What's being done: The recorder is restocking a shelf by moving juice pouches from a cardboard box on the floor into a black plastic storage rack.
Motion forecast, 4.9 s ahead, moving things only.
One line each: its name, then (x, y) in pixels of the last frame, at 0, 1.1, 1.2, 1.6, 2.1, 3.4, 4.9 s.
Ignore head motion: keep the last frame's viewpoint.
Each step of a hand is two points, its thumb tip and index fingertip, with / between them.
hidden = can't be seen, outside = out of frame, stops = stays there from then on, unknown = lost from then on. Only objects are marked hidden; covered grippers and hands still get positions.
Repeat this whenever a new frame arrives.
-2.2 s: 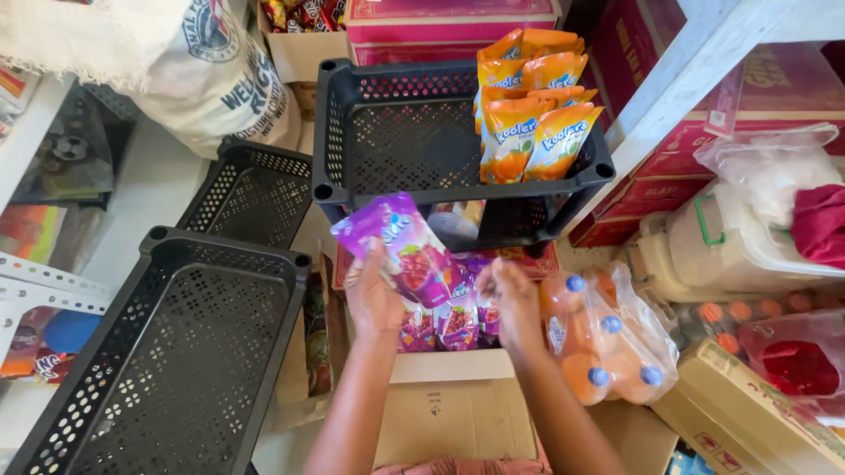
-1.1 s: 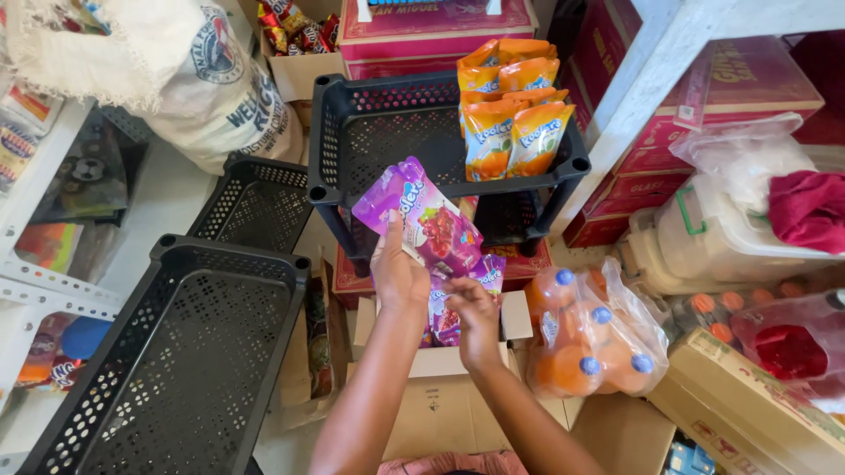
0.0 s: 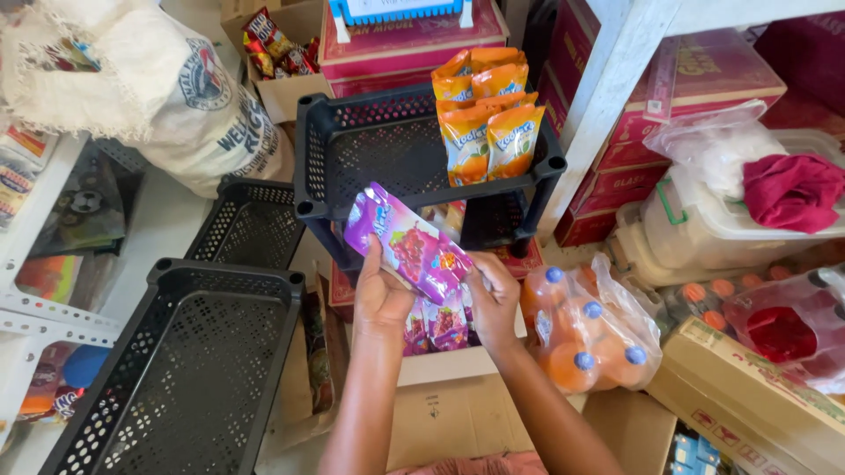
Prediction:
purple grape Koolers juice pouch: (407, 244) (366, 269) (363, 263) (357, 187) (362, 76) (400, 93) (385, 116)
left hand: (372, 237)/(395, 225) (378, 261)/(385, 257) (378, 260)/(386, 255) (367, 219)/(371, 214) (373, 104)/(371, 112) (402, 121)/(399, 119) (405, 249)/(404, 253)
right hand: (466, 268)/(462, 258) (426, 261)/(424, 256) (426, 255)/(424, 254) (428, 186)/(426, 187) (406, 70)/(398, 55) (432, 77)/(425, 76) (472, 269)/(471, 265)

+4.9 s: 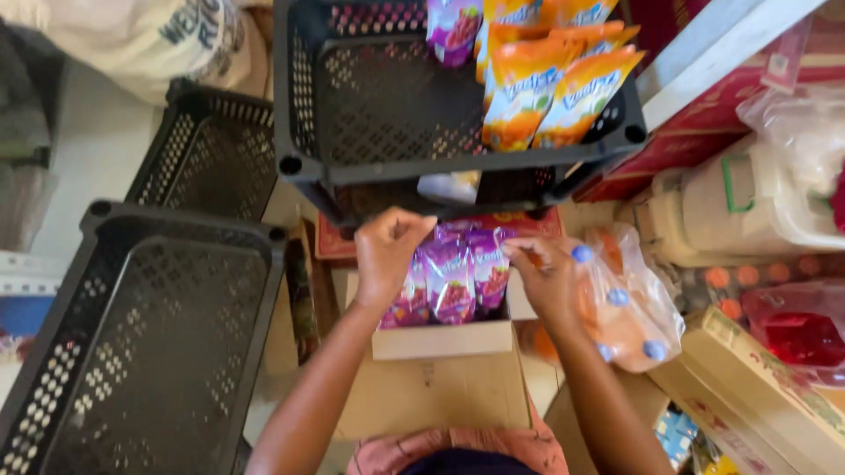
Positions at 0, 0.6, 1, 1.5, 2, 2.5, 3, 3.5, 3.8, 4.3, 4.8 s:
purple grape Koolers juice pouch: (450, 280) (450, 280) (450, 280) (433, 280) (439, 283) (442, 272) (409, 243) (412, 236) (422, 224) stops
left hand: (427, 224)/(424, 229) (400, 322)/(406, 331) (405, 321)/(412, 328) (407, 321)/(413, 328) (412, 306)/(388, 274) (429, 280)/(431, 271) (384, 247)/(386, 242) (386, 248)/(385, 245) (397, 236)/(397, 225) (401, 237)/(408, 235) (404, 237)/(411, 239)
right hand: (508, 250)/(507, 245) (469, 291)/(475, 274) (462, 281)/(464, 280) (452, 287)/(454, 287) (464, 290)/(465, 294) (478, 280)/(480, 279) (499, 276)/(481, 276) (479, 275)/(471, 279) (487, 278)/(476, 280) (471, 279)/(473, 282) (469, 283)/(475, 282)

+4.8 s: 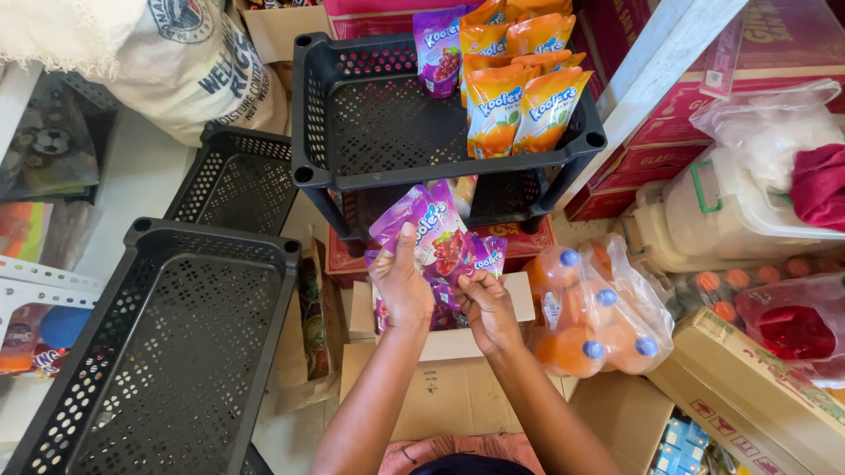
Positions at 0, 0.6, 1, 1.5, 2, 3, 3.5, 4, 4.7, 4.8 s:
purple grape Koolers juice pouch: (428, 232) (426, 234) (426, 234) (422, 240) (422, 229) (426, 247) (429, 247) (416, 107) (428, 86) (429, 88)
left hand: (405, 229)/(412, 230) (406, 235)/(409, 232) (401, 232)/(406, 235) (384, 223)/(393, 209) (388, 222)/(396, 211) (406, 233)/(412, 225) (404, 246)/(405, 232) (393, 106)/(392, 100) (410, 87)/(405, 87) (415, 86)/(408, 84)
right hand: (466, 279)/(472, 278) (461, 277)/(461, 285) (462, 280)/(463, 291) (465, 275)/(462, 259) (450, 286)/(436, 292) (454, 236)/(454, 230) (461, 228)/(459, 226) (445, 88)/(460, 82) (466, 46)/(469, 46) (469, 46)/(471, 44)

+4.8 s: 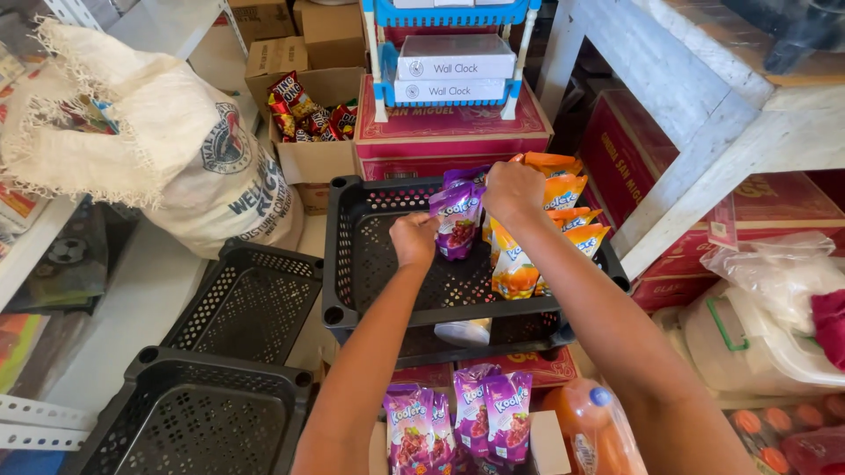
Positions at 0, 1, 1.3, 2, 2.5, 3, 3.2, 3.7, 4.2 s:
left hand: (442, 217)/(435, 215) (453, 233)/(437, 214) (458, 243)/(448, 228) (457, 240)/(444, 228) (455, 240)/(442, 231) (455, 239)/(444, 229) (455, 237)/(444, 228) (456, 237)/(446, 226) (464, 241)/(451, 229)
right hand: (497, 188)/(499, 186) (482, 185)/(489, 175) (497, 196)/(476, 188) (473, 185)/(472, 185) (464, 180)/(466, 179) (503, 181)/(493, 174) (500, 180)/(493, 182) (502, 188)/(493, 186) (490, 183)/(490, 184)

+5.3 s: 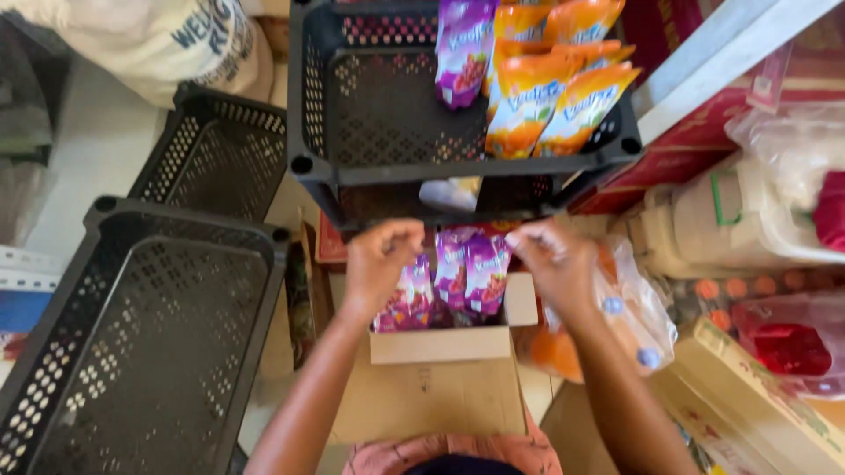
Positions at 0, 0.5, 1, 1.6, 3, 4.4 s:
purple grape Koolers juice pouch: (486, 273) (486, 273) (484, 278) (485, 310) (455, 309) (446, 78)
left hand: (416, 237)/(419, 226) (410, 332)/(414, 323) (407, 338)/(411, 327) (441, 339)/(438, 318) (431, 299)/(439, 293) (425, 83)/(418, 84)
right hand: (513, 238)/(517, 236) (482, 321)/(485, 313) (492, 253)/(493, 234) (490, 316)/(497, 309) (483, 296)/(482, 298) (484, 60)/(488, 54)

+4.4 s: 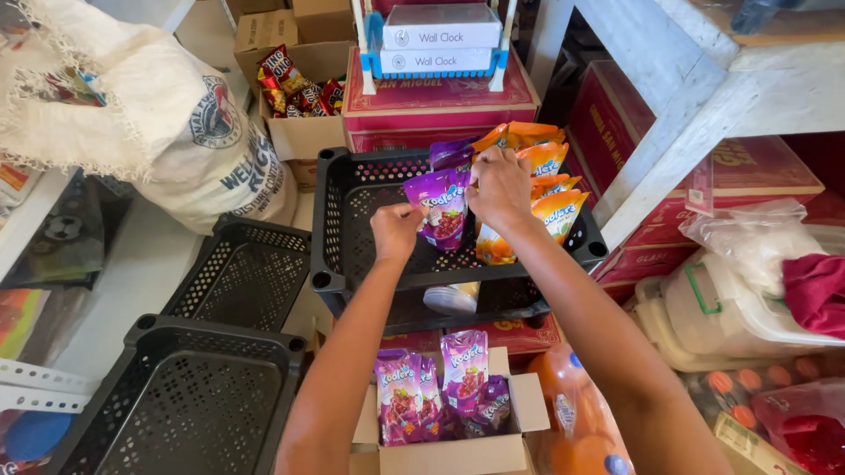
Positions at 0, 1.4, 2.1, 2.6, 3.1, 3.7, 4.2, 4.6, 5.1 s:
purple grape Koolers juice pouch: (440, 207) (444, 207) (446, 208) (449, 224) stops
purple grape Koolers juice pouch: (465, 368) (465, 368) (465, 368) (465, 368) (465, 368) (456, 352) (461, 362) (463, 366) (472, 380)
left hand: (426, 208)/(420, 209) (435, 239)/(429, 220) (435, 241)/(430, 220) (415, 229)/(422, 215) (412, 332)/(412, 315) (418, 434)/(419, 424) (425, 428)/(426, 418) (432, 413)/(433, 403) (464, 395)/(457, 371)
right hand: (471, 190)/(473, 187) (520, 206)/(519, 197) (507, 322)/(506, 317) (503, 392)/(499, 384) (494, 401)/(494, 400) (479, 364)/(477, 353) (482, 352)/(485, 347) (487, 366)/(490, 363) (498, 395)/(500, 390)

